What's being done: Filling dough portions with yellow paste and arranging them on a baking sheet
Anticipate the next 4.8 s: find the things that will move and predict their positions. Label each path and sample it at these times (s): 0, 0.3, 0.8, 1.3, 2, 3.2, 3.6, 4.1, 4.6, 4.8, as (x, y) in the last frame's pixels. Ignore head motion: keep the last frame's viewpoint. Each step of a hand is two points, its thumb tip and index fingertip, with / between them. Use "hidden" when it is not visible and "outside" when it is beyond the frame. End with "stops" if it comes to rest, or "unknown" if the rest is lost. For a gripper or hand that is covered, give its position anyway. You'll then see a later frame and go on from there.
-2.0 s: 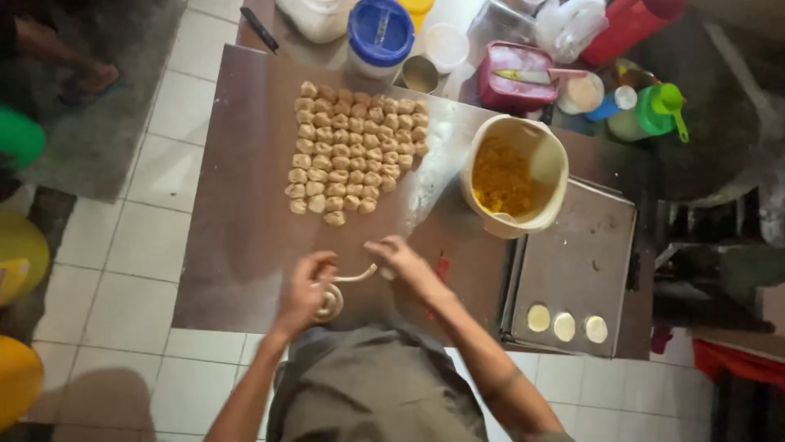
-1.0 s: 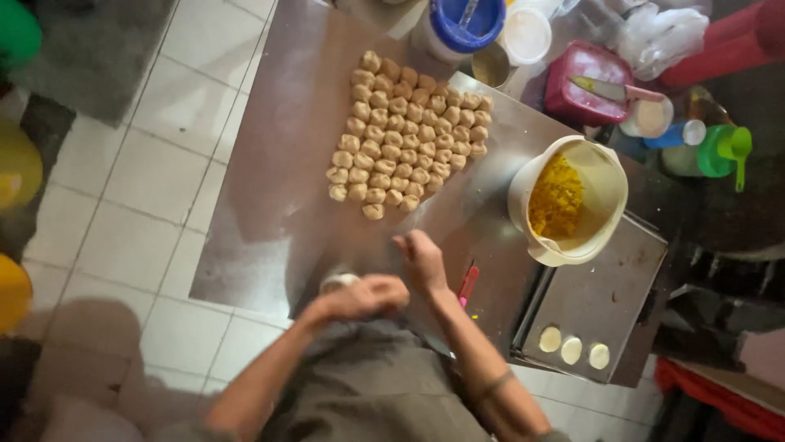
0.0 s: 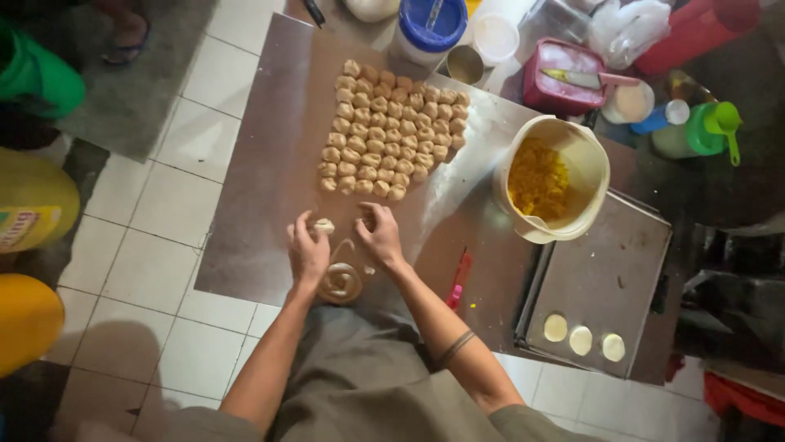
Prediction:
dough portion: (323, 228) (325, 229) (417, 287) (524, 351) (592, 388) (522, 196) (573, 152) (571, 174) (554, 204) (546, 238)
left hand: (322, 234)/(313, 212) (333, 236)/(325, 214) (418, 296)/(412, 266) (517, 336)/(511, 333) (624, 397)/(605, 358) (509, 217)/(499, 214) (527, 210)/(517, 191) (574, 170)/(563, 168) (551, 208)/(543, 202) (543, 240)/(536, 233)
right hand: (354, 222)/(360, 204) (354, 232)/(354, 216) (411, 285)/(408, 268) (510, 344)/(508, 339) (574, 380)/(547, 363) (514, 210)/(509, 201) (562, 167)/(561, 153) (568, 178)/(564, 171) (560, 219)/(569, 185) (553, 255)/(565, 211)

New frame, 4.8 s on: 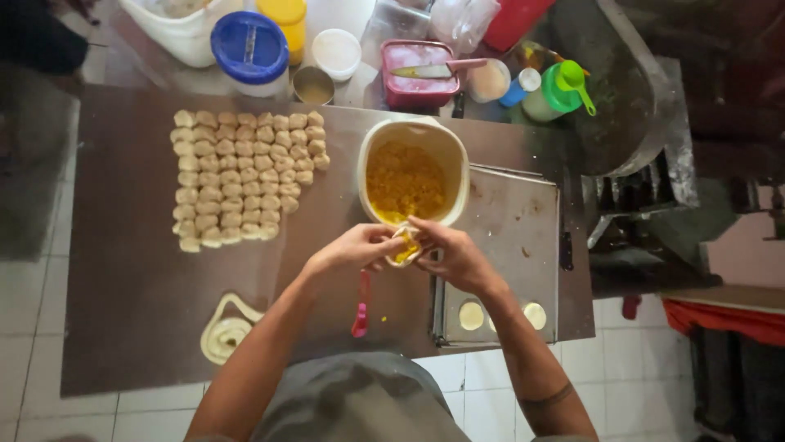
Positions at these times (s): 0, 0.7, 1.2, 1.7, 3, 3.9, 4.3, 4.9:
dough portion: (404, 246) (414, 326) (395, 298) (395, 303) (384, 295) (528, 280) (468, 283) (468, 282)
left hand: (407, 247)/(406, 240) (404, 330)/(407, 320) (386, 308)/(393, 282) (391, 312)/(388, 308) (373, 328)/(370, 319) (350, 304)/(350, 292) (378, 357)/(377, 344) (320, 341)/(321, 328)
right hand: (413, 261)/(409, 215) (421, 336)/(421, 328) (389, 309)/(392, 301) (398, 309)/(398, 305) (400, 264)/(406, 259) (513, 288)/(524, 288) (453, 305)/(471, 281) (386, 275)/(384, 257)

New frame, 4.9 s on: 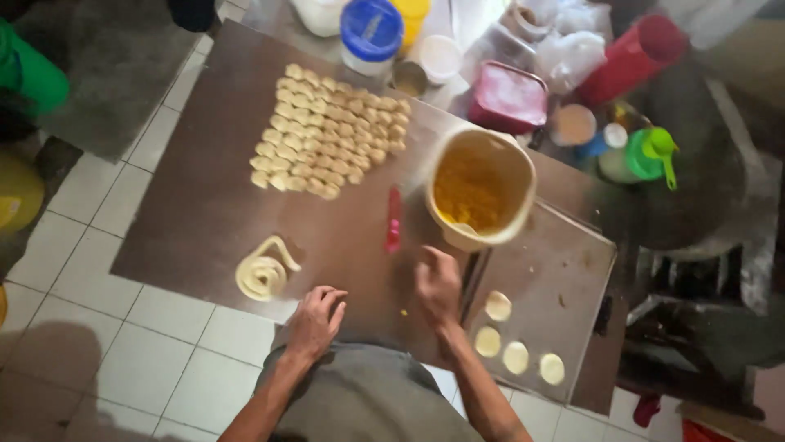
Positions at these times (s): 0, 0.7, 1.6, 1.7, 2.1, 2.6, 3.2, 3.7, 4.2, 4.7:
dough portion: (355, 176) (337, 241) (372, 255) (389, 271) (437, 334) (463, 350) (431, 294) (493, 180) (490, 194) (480, 189)
left hand: (341, 308)/(345, 297) (305, 259)/(301, 255) (320, 269)/(323, 241) (355, 278)/(356, 256) (428, 338)/(433, 332) (453, 354)/(457, 341) (451, 293)/(457, 285) (431, 216)/(420, 207) (426, 218)/(420, 210) (403, 223)/(399, 216)
right hand: (423, 268)/(428, 250) (341, 253)/(344, 229) (373, 253)/(376, 233) (395, 270)/(390, 255) (436, 341)/(435, 315) (456, 354)/(451, 337) (432, 290)/(428, 290) (501, 212)/(487, 190) (496, 206)/(491, 201) (490, 201)/(485, 197)

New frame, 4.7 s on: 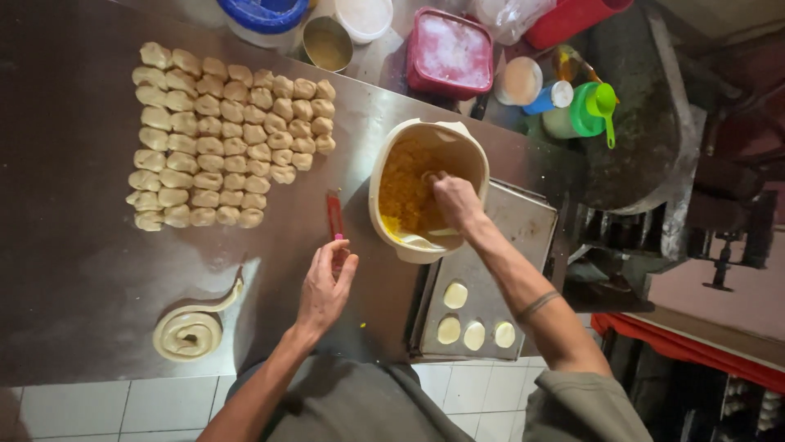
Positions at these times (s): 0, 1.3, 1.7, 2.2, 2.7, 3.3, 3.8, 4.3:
dough portion: (430, 179) (437, 179) (469, 229) (470, 258) (405, 290) (368, 337) (328, 357) (315, 355)
left hand: (354, 258)/(347, 245) (374, 253)/(371, 232) (444, 187)/(456, 200) (440, 234)/(428, 219) (396, 266)/(393, 255) (356, 331)/(357, 307) (317, 337)/(314, 318) (321, 337)/(318, 333)
right hand: (442, 190)/(436, 184) (429, 189)/(436, 173) (451, 221)/(447, 200) (452, 240)/(444, 228) (404, 290)/(401, 253) (360, 326)/(363, 313) (321, 343)/(323, 334) (325, 349)/(322, 340)

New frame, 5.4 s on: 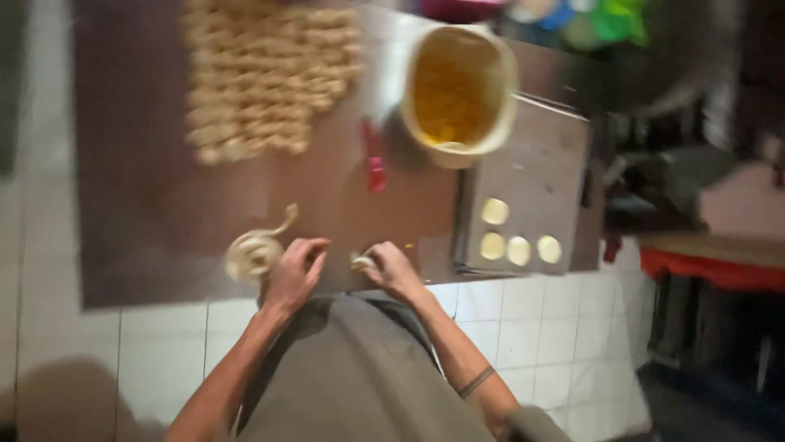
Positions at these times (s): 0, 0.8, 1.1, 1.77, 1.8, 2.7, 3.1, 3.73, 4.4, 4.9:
dough portion: (362, 263) (536, 215) (522, 211) (525, 220) stops
dough portion: (297, 144) (297, 144) (297, 144) (302, 154) (304, 158) (322, 197) (378, 217) (488, 263) (452, 191) (426, 139)
left hand: (324, 255)/(329, 241) (428, 262)/(431, 252) (397, 264)/(399, 253) (297, 227)/(284, 215) (298, 226)/(282, 214) (314, 229)/(320, 230) (363, 224)/(358, 203) (468, 260)/(467, 248) (493, 233)/(494, 223) (432, 155)/(425, 130)
right hand: (366, 266)/(368, 250) (525, 233)/(536, 216) (502, 235)/(514, 215) (302, 155)/(314, 155) (305, 157)/(314, 158) (317, 200)/(316, 194) (377, 212)/(376, 195) (470, 265)/(462, 243) (452, 231)/(441, 229) (437, 170)/(435, 151)

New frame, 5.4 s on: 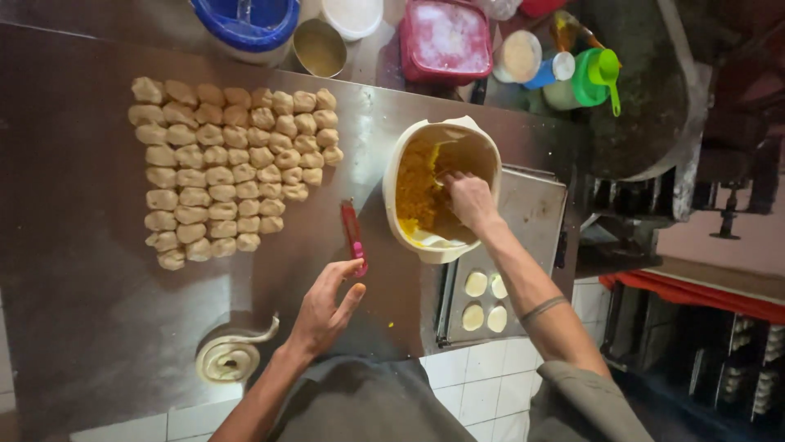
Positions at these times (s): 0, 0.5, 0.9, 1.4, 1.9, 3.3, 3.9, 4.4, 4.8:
dough portion: (446, 183) (449, 181) (451, 180) (468, 217) (460, 282) (339, 342) (339, 345) (333, 340) (328, 334)
left hand: (363, 285)/(363, 259) (358, 293)/(363, 272) (377, 279)/(379, 257) (471, 189)/(462, 193) (475, 297)/(461, 273) (344, 352)/(339, 332) (339, 342)/(336, 337) (334, 349)/(332, 346) (329, 344)/(324, 344)
right hand: (446, 202)/(447, 182) (456, 194)/(452, 188) (446, 188)/(449, 172) (472, 214)/(467, 195) (471, 279)/(459, 264) (346, 351)/(342, 334) (340, 355)/(334, 343) (341, 351)/(335, 345) (333, 343)/(336, 335)

